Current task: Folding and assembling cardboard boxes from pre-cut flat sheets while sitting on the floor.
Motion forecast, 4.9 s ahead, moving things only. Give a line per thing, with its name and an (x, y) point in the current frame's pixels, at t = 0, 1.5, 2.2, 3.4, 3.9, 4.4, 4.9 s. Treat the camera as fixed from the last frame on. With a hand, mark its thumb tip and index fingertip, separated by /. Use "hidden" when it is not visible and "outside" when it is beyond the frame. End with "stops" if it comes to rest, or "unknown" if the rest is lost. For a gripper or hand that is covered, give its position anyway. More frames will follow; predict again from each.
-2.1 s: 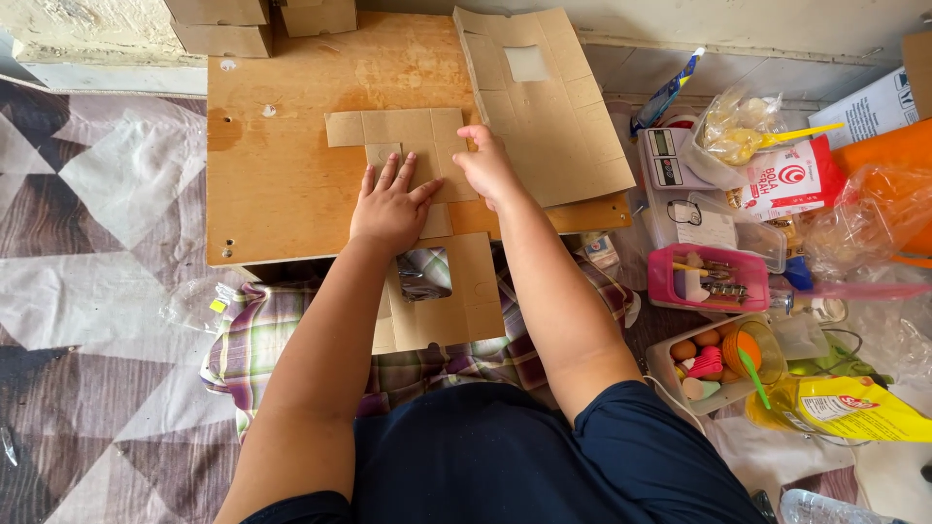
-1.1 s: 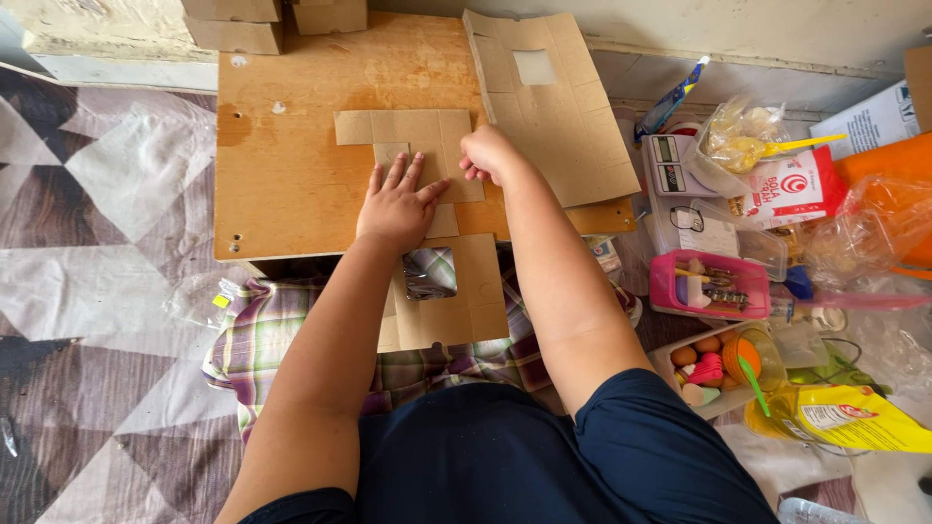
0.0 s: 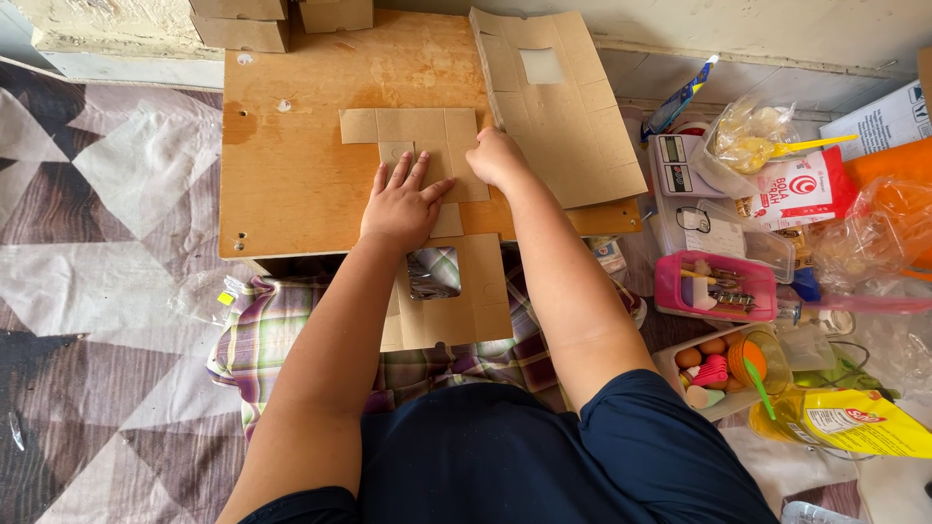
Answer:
brown cardboard box blank with window: (431, 229) (431, 230) (430, 231) (430, 233) (432, 233) (425, 232) (416, 256)
left hand: (441, 201)/(449, 186) (437, 203)/(433, 174) (435, 198)/(429, 169) (432, 199)/(427, 172) (430, 200)/(429, 173) (405, 206)/(414, 169) (376, 163)/(343, 140)
right hand: (477, 157)/(481, 141) (463, 160)/(450, 153) (439, 191)/(434, 178) (453, 188)/(455, 189) (456, 198)/(458, 203) (411, 166)/(411, 168) (403, 194)/(412, 198)

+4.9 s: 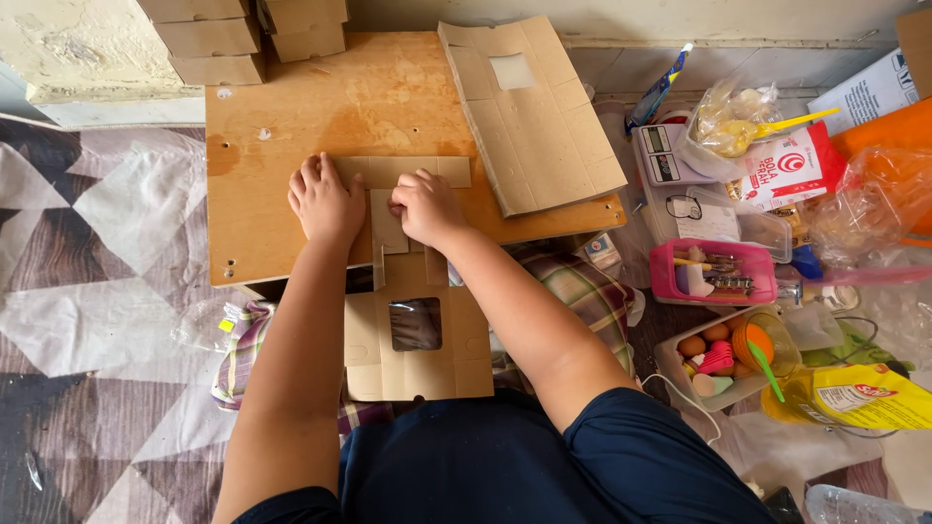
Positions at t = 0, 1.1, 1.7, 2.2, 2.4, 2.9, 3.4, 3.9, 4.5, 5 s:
left hand: (360, 178)/(326, 158) (375, 176)/(376, 167) (384, 185)/(383, 177) (380, 169)/(376, 169) (384, 172)/(379, 168) (374, 191)/(377, 169) (373, 193)/(364, 158) (432, 210)/(398, 165) (427, 213)/(424, 201) (430, 214)/(423, 201)
right hand: (389, 207)/(398, 210) (400, 211)/(380, 183) (395, 212)/(395, 182) (394, 209)/(393, 186) (393, 209)/(391, 185) (393, 211)/(392, 187) (395, 210)/(394, 187) (421, 172)/(411, 165) (448, 152)/(457, 144) (440, 157)/(454, 150)

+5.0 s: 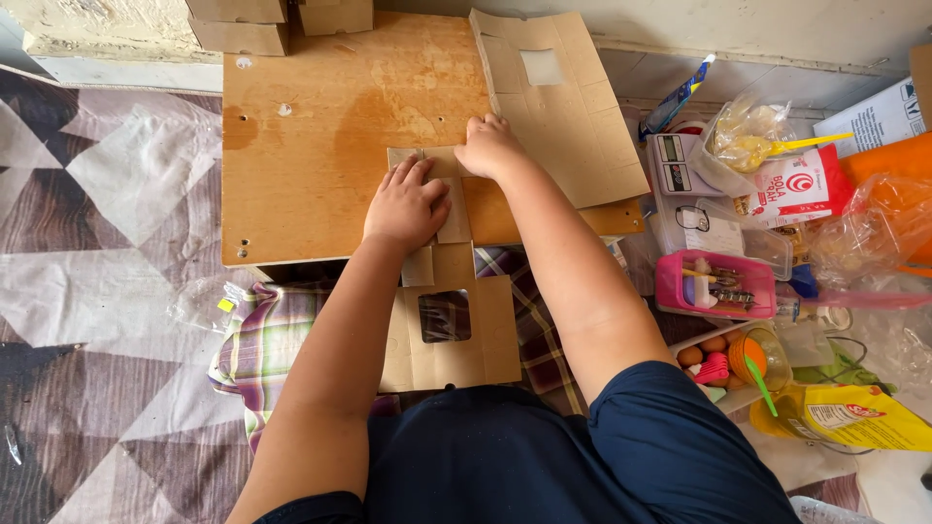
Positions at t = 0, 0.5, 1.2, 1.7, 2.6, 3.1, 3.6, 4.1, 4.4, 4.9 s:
brown cardboard box blank with window: (437, 259) (440, 261) (442, 261) (443, 260) (443, 260) (448, 256) (444, 259) (435, 254) (440, 247) (429, 236)
left hand: (448, 205)/(441, 191) (449, 208)/(439, 179) (452, 210)/(433, 176) (453, 211)/(429, 174) (455, 208)/(438, 178) (452, 204)/(434, 172) (453, 211)/(438, 166) (383, 185)/(393, 155) (373, 186)/(371, 142) (354, 173)/(341, 134)
right hand: (460, 148)/(473, 142) (458, 158)/(474, 148) (462, 134)/(455, 131) (450, 168)/(453, 148) (454, 169)/(454, 153) (456, 174)/(454, 155) (462, 199)/(461, 177) (471, 191)/(454, 167) (473, 201)/(464, 191) (483, 199)/(473, 177)

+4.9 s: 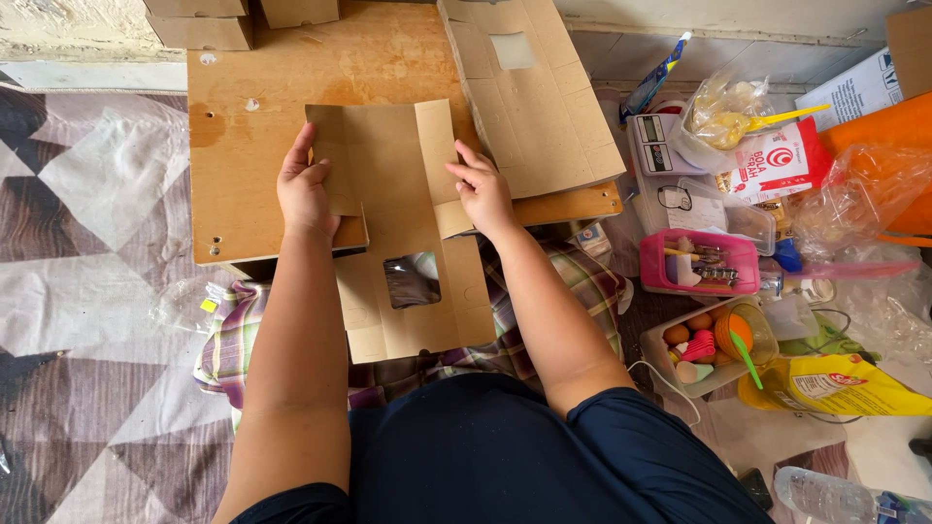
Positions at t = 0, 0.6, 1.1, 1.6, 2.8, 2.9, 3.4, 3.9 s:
brown cardboard box blank with window: (403, 227) (391, 222) (384, 223) (388, 224) (405, 239) (411, 251) (398, 289) (374, 225)
left hand: (323, 167)/(306, 128) (370, 232)/(371, 223) (408, 262)/(363, 208) (382, 240)/(366, 208) (392, 337)/(416, 319) (371, 343)/(402, 329) (320, 356)/(334, 349) (255, 273)/(252, 269)
right hand: (456, 187)/(444, 165) (455, 181)/(436, 169) (452, 182)/(434, 170) (482, 218)/(480, 196) (483, 281)/(472, 262) (473, 286)/(487, 248) (501, 267)/(523, 219) (528, 252)/(541, 244)

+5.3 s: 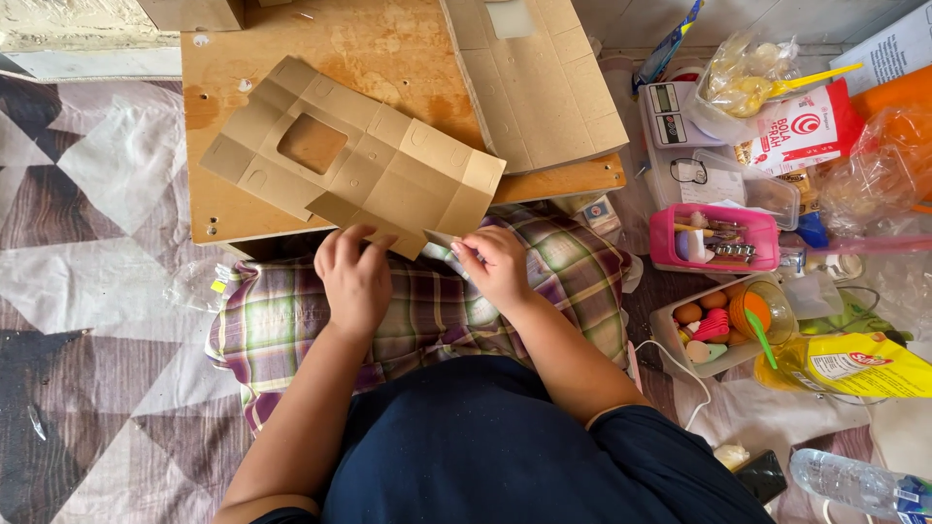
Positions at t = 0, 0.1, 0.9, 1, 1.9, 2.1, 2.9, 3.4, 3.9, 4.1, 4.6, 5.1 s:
brown cardboard box blank with window: (360, 167) (358, 165) (342, 157) (335, 161) (332, 156) stops
left hand: (378, 245)/(395, 237) (379, 263)/(372, 266) (369, 248)/(370, 254) (365, 250)/(366, 254) (381, 233)/(359, 226) (385, 229)/(361, 221) (385, 227)/(355, 226) (389, 228)/(361, 227) (385, 228)/(358, 228) (389, 228)/(364, 228) (384, 237)/(374, 233) (389, 238)/(377, 236)
right hand: (452, 243)/(457, 244) (445, 243)/(449, 245) (416, 210)/(422, 217) (420, 210)/(428, 216) (392, 219)/(392, 218) (390, 220)/(391, 218) (398, 220)/(393, 222) (397, 228)/(390, 220) (399, 230)/(388, 222) (397, 229)/(386, 218) (402, 229)/(395, 219) (402, 229)/(396, 223)

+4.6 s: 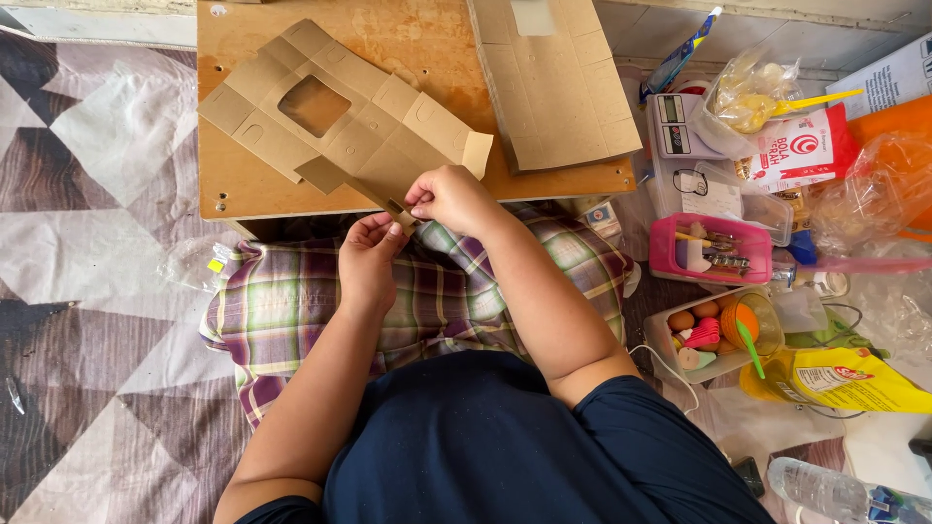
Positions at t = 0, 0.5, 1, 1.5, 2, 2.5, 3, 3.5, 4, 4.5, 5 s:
brown cardboard box blank with window: (349, 138) (346, 142) (338, 149) (345, 147) (341, 156) (329, 177) (318, 165) (320, 176) (326, 190) (339, 188) (397, 144)
left hand: (398, 225)/(387, 219) (403, 225)/(389, 223) (406, 224)/(388, 223) (416, 224)/(408, 206) (411, 236)/(411, 223) (413, 231)/(408, 224) (406, 210)/(397, 207) (395, 223)/(398, 223) (415, 227)/(410, 225) (432, 220)/(423, 231) (415, 221)/(406, 231)
right hand: (416, 217)/(410, 207) (416, 218)/(410, 211) (418, 218)/(405, 212) (424, 217)/(409, 218) (429, 209)/(412, 180) (423, 204)/(410, 181) (407, 195)/(414, 187) (409, 238)/(422, 223) (414, 234)/(433, 228) (428, 218)/(445, 223) (441, 250)/(467, 208)

